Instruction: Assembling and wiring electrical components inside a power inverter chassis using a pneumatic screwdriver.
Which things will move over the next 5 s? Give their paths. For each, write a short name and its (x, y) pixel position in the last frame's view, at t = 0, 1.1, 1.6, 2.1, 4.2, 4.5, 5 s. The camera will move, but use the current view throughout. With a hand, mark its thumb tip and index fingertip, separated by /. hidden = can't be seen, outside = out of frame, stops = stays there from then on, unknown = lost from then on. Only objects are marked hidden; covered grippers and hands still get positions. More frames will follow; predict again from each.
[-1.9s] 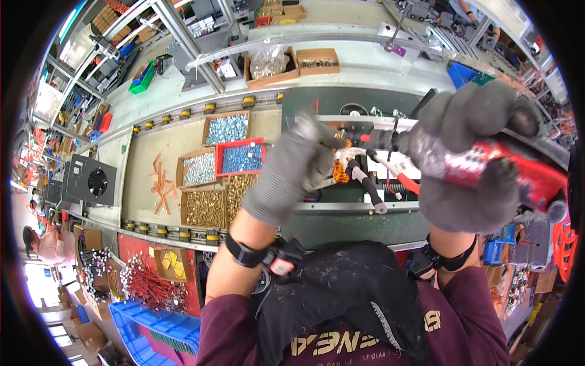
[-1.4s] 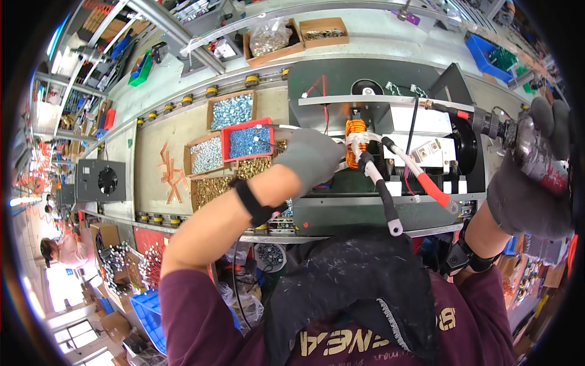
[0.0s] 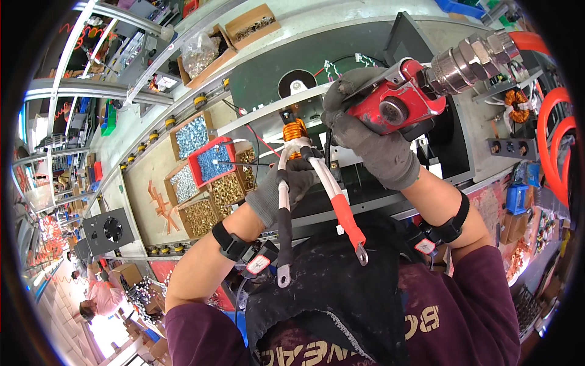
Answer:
red pneumatic screwdriver: (398, 102) (358, 114) outside outside hidden hidden hidden
thick white cable with red sleeve: (346, 218) (372, 191) (363, 222) stops
thick white cable with black sleeve: (284, 233) (314, 204) (293, 231) stops
left hand: (313, 167)/(315, 156) (295, 177)/(300, 171) (211, 188)/(254, 167) (185, 253)/(230, 261) (266, 342)/(267, 337) (277, 344)/(280, 336) (280, 346)/(282, 342)
right hand: (333, 121)/(341, 92) (310, 133)/(313, 122) unknown

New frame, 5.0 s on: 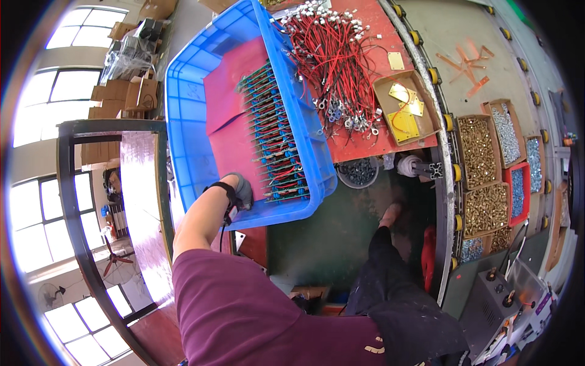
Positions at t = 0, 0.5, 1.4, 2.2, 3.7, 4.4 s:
small green circuit board with red wire: hidden (493, 158) hidden (493, 361) (479, 362) (478, 364)
left hand: (247, 204)/(250, 200) (510, 146)/(493, 129) unknown

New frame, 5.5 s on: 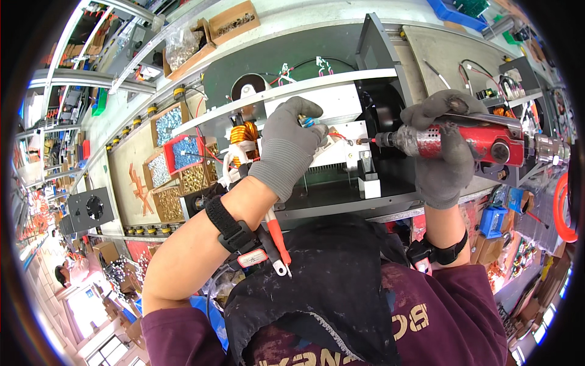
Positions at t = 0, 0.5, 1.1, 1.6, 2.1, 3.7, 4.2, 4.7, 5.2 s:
red pneumatic screwdriver: (466, 144) (450, 139) (408, 134) (393, 125) (430, 131) (468, 242) (466, 257) (509, 225) (514, 210)
small green circuit board with red wire: (309, 122) (309, 123) hidden hidden hidden (329, 180) stops
brass bolt: hidden hidden hidden hidden hidden (288, 128) (308, 130) (353, 134) (358, 141)
left hand: (321, 130)/(313, 118) (318, 129)/(311, 117) (334, 167)/(333, 159) (331, 170)/(329, 161) (159, 176)/(163, 173) (278, 109)/(289, 126) (295, 111)/(303, 133) (344, 109)/(348, 144) (360, 113)/(343, 154)
right hand: (449, 133)/(449, 99) (423, 131)/(429, 99) (349, 131)/(353, 116) (338, 129)/(341, 117) (405, 131)/(406, 95) (494, 292)/(532, 132) (461, 302)/(509, 199) (522, 239)/(544, 164) (524, 223)/(546, 155)

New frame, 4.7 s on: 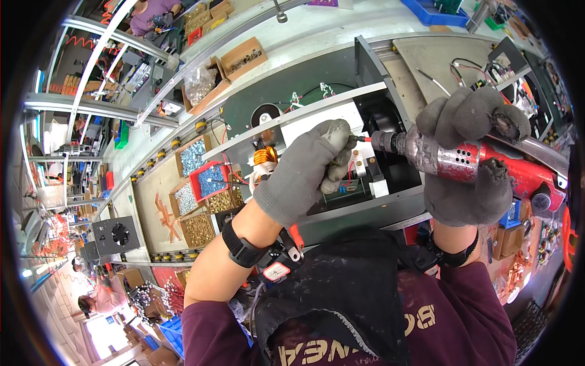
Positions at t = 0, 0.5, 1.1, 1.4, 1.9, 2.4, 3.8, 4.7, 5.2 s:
red pneumatic screwdriver: (475, 163) (478, 151) (486, 161) (484, 170) (458, 156) (413, 137) (373, 150) (324, 133) (360, 144)
small green circuit board with red wire: (347, 188) (347, 188) (351, 184) (351, 185) (330, 154) (326, 167) (309, 165) stops
thick white cable with red sleeve: (296, 238) (296, 238) (296, 238) (296, 238) (296, 238) (296, 238) (298, 165) (323, 153) (322, 149)
brass bolt: (352, 138) (357, 144) (386, 141) (387, 153) (364, 148) (317, 152) (303, 157) (280, 145) (298, 148)
left hand: (340, 119)/(350, 148) (354, 120)/(348, 157) (334, 185)/(330, 179) (331, 192)/(328, 187) (326, 169)/(314, 169) (318, 165)/(308, 165) (280, 161)/(283, 163) (295, 144)/(294, 146) (299, 151)/(296, 141)
right hand: (492, 171)/(489, 104) (492, 159)/(493, 98) (510, 167)/(496, 143) (513, 187)/(499, 153) (463, 156)/(455, 114) (394, 128)/(396, 106) (384, 143)/(387, 122) (311, 143)/(318, 105) (331, 144)/(348, 104)

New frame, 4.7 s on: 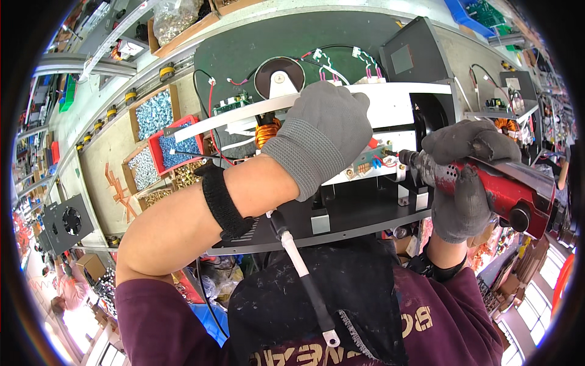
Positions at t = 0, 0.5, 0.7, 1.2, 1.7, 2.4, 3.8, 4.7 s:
red pneumatic screwdriver: (486, 186) (494, 198) (491, 191) (487, 181) (492, 165) (526, 248) (509, 202) (481, 213)
thick white cable with red sleeve: (372, 143) (374, 138) (370, 143) (374, 142) (375, 136) (423, 132) stops
thick white cable with black sleeve: (309, 285) (309, 285) (309, 285) (309, 285) (309, 285) (309, 285) (362, 141) (373, 146)
brass bolt: (384, 151) (395, 155) (390, 159) hidden hidden hidden hidden hidden
brass bolt: hidden hidden hidden hidden hidden (365, 120) (411, 157) (407, 156)
left hand: (339, 124)/(335, 125) (347, 136)/(345, 121) (342, 137)/(341, 125) (347, 126)/(344, 122) (354, 117)/(352, 117) (366, 95)/(372, 104) (317, 143)/(335, 131) (346, 134)/(356, 131)
right hand: (458, 181)/(474, 133) (462, 180)/(481, 136) (469, 194)/(483, 139) (452, 162)/(475, 127) (451, 143)/(471, 113) (548, 258)/(554, 188) (529, 211)/(508, 167) (481, 227)/(499, 191)

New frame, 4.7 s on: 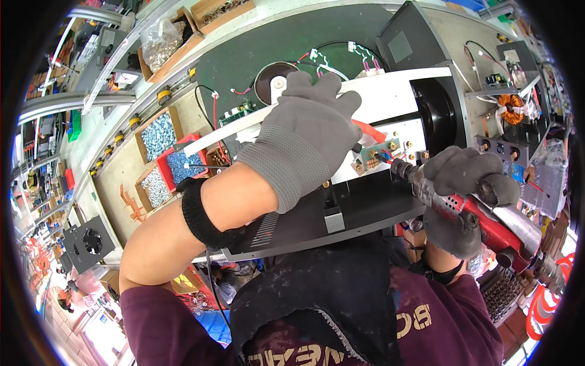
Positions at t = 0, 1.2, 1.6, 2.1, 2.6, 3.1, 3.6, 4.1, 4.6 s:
red pneumatic screwdriver: (471, 212) (501, 193) (500, 192) (490, 137) (493, 162) (480, 168) (494, 169) (496, 178) (494, 163)
brass bolt: (378, 156) (417, 152) (414, 149) hidden hidden hidden hidden hidden hidden
left hand: (328, 137)/(340, 132) (378, 131)/(381, 127) (373, 127)/(381, 123) (370, 127)/(372, 120) (368, 132)/(369, 123) (381, 140)/(379, 130) (395, 137)/(390, 132) (398, 136)/(404, 132) (399, 136)/(406, 122)
right hand: (471, 228)/(492, 185) (519, 227)/(505, 188) (505, 215)/(506, 174) (507, 140)/(500, 111) (503, 173)/(502, 119) (484, 191)/(485, 136) (498, 184)/(509, 131) (498, 190)/(499, 150) (494, 183)/(497, 136)

